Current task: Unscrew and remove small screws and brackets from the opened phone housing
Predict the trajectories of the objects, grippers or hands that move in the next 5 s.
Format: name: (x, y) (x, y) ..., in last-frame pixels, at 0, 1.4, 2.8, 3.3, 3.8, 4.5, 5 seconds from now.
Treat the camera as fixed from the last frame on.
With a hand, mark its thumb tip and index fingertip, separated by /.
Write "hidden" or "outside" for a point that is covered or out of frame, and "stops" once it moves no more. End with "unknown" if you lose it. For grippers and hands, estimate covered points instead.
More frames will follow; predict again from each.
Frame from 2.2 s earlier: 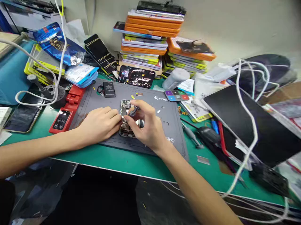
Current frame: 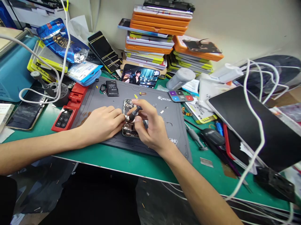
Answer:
dark gray precision screwdriver: (135, 112) (140, 110) (144, 108) (143, 108) (143, 107) (147, 107) (154, 105)
left hand: (123, 122)/(119, 121) (123, 122)/(117, 122) (125, 123)/(121, 122) (124, 122)/(121, 121) (125, 122)/(122, 121) (124, 122)/(122, 122) (118, 109)/(115, 110)
right hand: (135, 118)/(131, 103) (131, 117)/(138, 101) (137, 116)/(147, 96) (137, 114)/(142, 97) (137, 114)/(142, 96) (142, 114)/(148, 96) (147, 112)/(158, 93)

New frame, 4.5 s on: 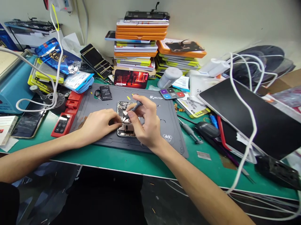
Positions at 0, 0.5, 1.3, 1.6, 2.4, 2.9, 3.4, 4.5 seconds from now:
dark gray precision screwdriver: (135, 108) (140, 105) (141, 105) (141, 105) (143, 104) (131, 110) (128, 111) (127, 115)
small metal bracket: hidden (113, 112) (105, 111) (106, 112) (106, 111) hidden hidden hidden
left hand: (119, 123)/(117, 124) (111, 112)/(110, 113) (102, 108)/(104, 110) (102, 108)/(104, 109) (106, 105)/(107, 105) (116, 124)/(111, 123) stops
right hand: (131, 114)/(133, 98) (135, 112)/(141, 95) (136, 112)/(140, 95) (136, 112)/(140, 95) (137, 111)/(141, 94) (128, 116)/(128, 99) (125, 118)/(125, 102) (125, 122)/(122, 106)

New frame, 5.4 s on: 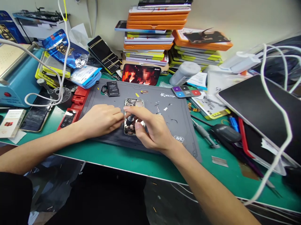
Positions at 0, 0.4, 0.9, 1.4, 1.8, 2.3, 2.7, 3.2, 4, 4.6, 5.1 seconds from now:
dark gray precision screwdriver: (131, 119) (132, 116) (140, 112) (137, 112) (136, 113) (135, 114) (135, 117) (134, 118) (138, 112) (151, 105) (149, 107)
left hand: (124, 120)/(116, 121) (123, 123)/(121, 122) (124, 125)/(121, 124) (121, 115)/(117, 116) (120, 115)/(114, 118) (121, 116)/(114, 118) (122, 116)/(115, 119) (124, 120)/(120, 121) (124, 125)/(125, 126) (126, 126)/(124, 125) (126, 128)/(124, 128)
right hand: (136, 123)/(123, 111) (129, 123)/(127, 105) (138, 118)/(141, 98) (134, 120)/(133, 100) (134, 120)/(131, 100) (134, 120)/(130, 103) (134, 122)/(128, 109) (137, 122)/(127, 107) (134, 120)/(136, 102) (148, 109)/(159, 90) (145, 113)/(154, 93)

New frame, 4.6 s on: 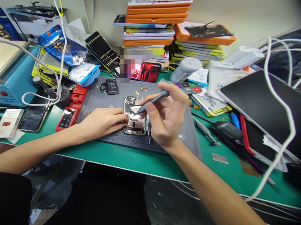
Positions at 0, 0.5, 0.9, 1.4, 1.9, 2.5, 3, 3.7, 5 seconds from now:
dark gray precision screwdriver: (150, 103) (149, 104) (149, 106) (148, 106) (149, 106) (150, 105) (152, 104) (138, 105) (135, 107)
left hand: (126, 124)/(123, 124) (126, 126)/(124, 126) (125, 125)/(124, 126) (101, 98)/(100, 100) (101, 99)/(102, 101) (99, 98)/(102, 101) (103, 95)/(105, 96) (120, 119)/(112, 120) (121, 124)/(114, 124)
right hand: (148, 107)/(159, 87) (145, 111)/(154, 90) (144, 112)/(154, 92) (143, 113)/(156, 92) (144, 112)/(157, 92) (144, 112)/(158, 90) (146, 110)/(159, 86) (134, 113)/(135, 95) (134, 113)/(133, 97)

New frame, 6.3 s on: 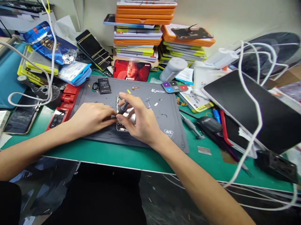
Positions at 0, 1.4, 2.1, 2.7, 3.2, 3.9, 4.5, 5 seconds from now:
dark gray precision screwdriver: (124, 109) (161, 106) (157, 108) (161, 122) (167, 126) (177, 132) stops
gray precision screwdriver with dark grip: hidden (147, 123) (147, 123) (147, 123) (147, 123) (148, 124) (155, 93) (148, 99)
left hand: (116, 118)/(113, 117) (105, 104)/(103, 104) (106, 107)/(108, 108) (110, 109)/(111, 108) (113, 112)/(112, 111) (113, 110)/(113, 109) (113, 109)/(113, 107) (95, 89)/(97, 106)
right hand: (121, 116)/(120, 94) (163, 110)/(159, 106) (161, 111)/(157, 107) (155, 106)/(154, 107) (147, 114)/(147, 113) (149, 112)/(148, 107) (154, 96)/(147, 89) (141, 102)/(152, 78)

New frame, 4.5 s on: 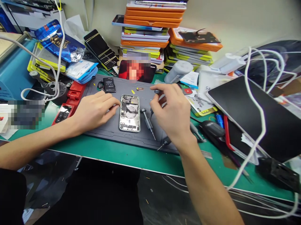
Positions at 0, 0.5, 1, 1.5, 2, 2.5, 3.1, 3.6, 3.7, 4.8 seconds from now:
gray precision screwdriver with dark grip: (159, 93) (152, 99) (139, 111) (136, 111) (136, 115) (133, 117) (135, 115) (141, 110) (146, 107) (140, 117)
left hand: (116, 107)/(117, 105) (101, 86)/(102, 103) (113, 103)/(98, 116) (118, 114)/(107, 121) (119, 113)/(108, 120) (118, 114)/(108, 121) (120, 118)/(118, 121) (124, 122)/(122, 123) (123, 122)/(122, 121) (122, 118)/(118, 120)
right hand: (158, 96)/(151, 90) (145, 101)/(157, 78) (135, 116)/(136, 99) (133, 116)/(131, 103) (134, 120)/(129, 110) (136, 122)/(126, 114) (135, 121)/(125, 110) (136, 115)/(137, 100) (141, 112)/(144, 95) (130, 121)/(134, 115)

